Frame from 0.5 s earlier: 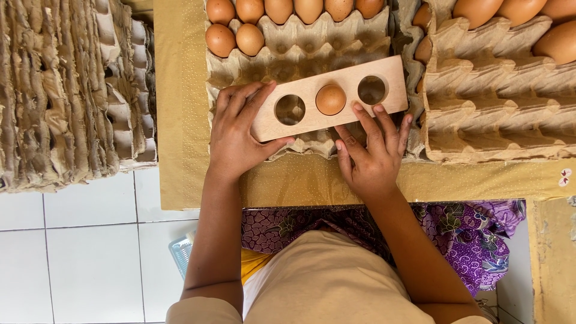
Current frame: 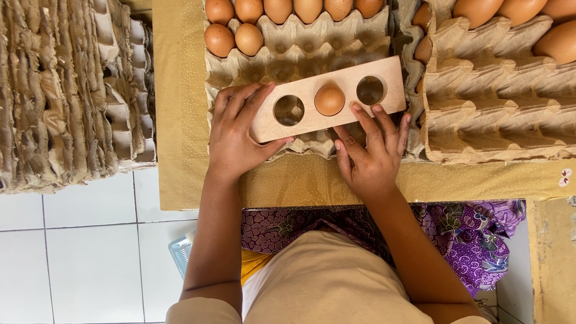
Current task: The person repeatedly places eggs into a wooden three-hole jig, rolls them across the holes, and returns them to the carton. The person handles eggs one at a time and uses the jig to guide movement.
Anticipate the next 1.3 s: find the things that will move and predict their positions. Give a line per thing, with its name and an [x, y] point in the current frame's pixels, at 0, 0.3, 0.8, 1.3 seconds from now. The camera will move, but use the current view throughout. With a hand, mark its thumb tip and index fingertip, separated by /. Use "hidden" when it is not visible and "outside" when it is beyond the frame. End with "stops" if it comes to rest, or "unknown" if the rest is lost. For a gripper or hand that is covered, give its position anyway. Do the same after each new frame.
right hand: [337, 141]/[333, 128] [338, 140]/[333, 128] [342, 143]/[343, 135] [322, 121]/[333, 70]

